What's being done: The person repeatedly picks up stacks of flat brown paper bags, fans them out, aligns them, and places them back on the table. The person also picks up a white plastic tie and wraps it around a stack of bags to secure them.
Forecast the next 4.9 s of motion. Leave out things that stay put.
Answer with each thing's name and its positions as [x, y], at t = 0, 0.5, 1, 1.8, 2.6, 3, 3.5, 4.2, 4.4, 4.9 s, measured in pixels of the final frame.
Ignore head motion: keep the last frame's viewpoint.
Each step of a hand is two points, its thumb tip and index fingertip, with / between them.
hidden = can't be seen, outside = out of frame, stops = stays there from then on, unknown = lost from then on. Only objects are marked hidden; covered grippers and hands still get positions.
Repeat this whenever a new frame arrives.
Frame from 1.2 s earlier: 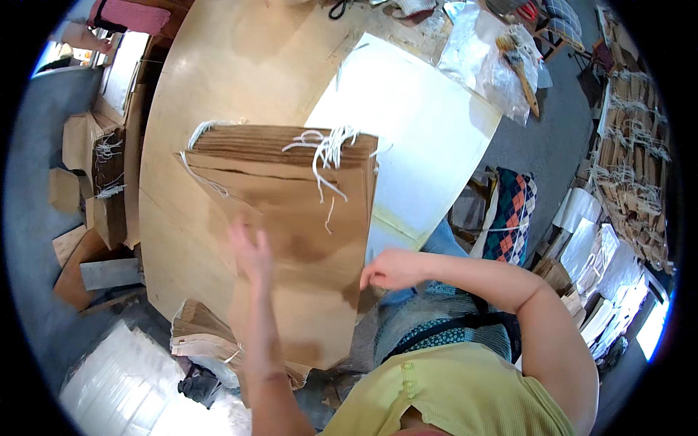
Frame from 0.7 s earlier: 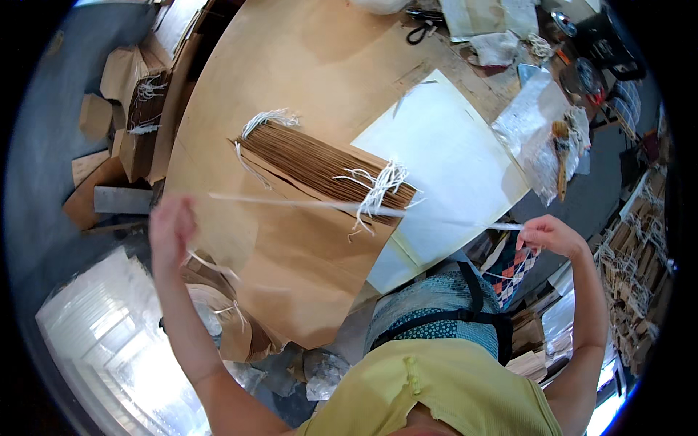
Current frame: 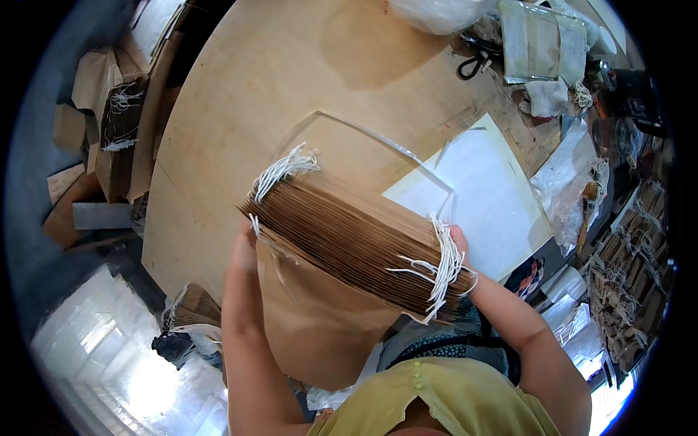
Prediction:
stack of brown paper bags: [340, 267] [330, 288] [306, 380] [333, 287] [333, 285] stops
white plastic tie: [382, 140] hidden hidden [350, 309] [395, 318] [381, 334] [368, 320] [359, 341] [348, 334] [358, 327]
left hand: [275, 191]/[279, 197] [243, 277]/[248, 285] [249, 405]/[254, 401] [384, 327]/[381, 323] [387, 326]/[386, 319] [381, 343]/[390, 340] [360, 322]/[358, 321] [353, 344]/[349, 355] [371, 359]/[370, 355] [386, 333]/[389, 329]
right hand: [440, 225]/[432, 230] [426, 310]/[427, 305] [415, 293]/[418, 296] [429, 345]/[418, 343] [381, 328]/[378, 323] [393, 331]/[385, 324] [409, 319]/[403, 322] [392, 349]/[391, 348] [374, 351]/[371, 342] [400, 341]/[397, 329]

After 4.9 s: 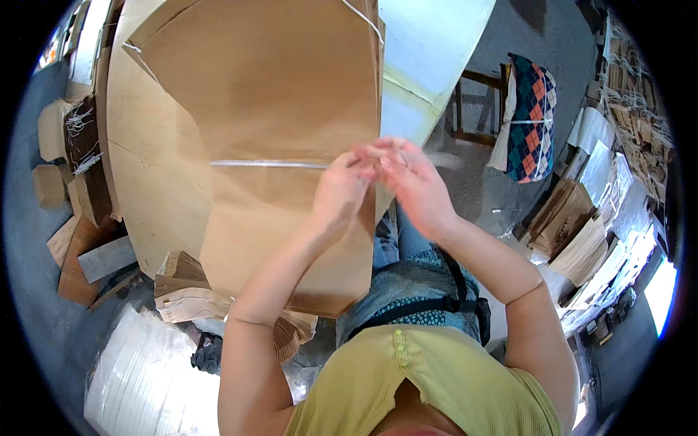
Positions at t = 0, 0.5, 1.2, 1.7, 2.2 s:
stack of brown paper bags: [289, 142] [289, 142] [289, 142] [299, 140] [304, 120]
left hand: [373, 171]/[375, 163] [367, 188]/[367, 184] [351, 184]/[347, 183] [259, 240]/[254, 215] [289, 251]/[275, 223]
right hand: [388, 154]/[376, 141] [383, 173]/[369, 158] [380, 170]/[386, 158] [322, 261]/[305, 232] [343, 278]/[322, 265]

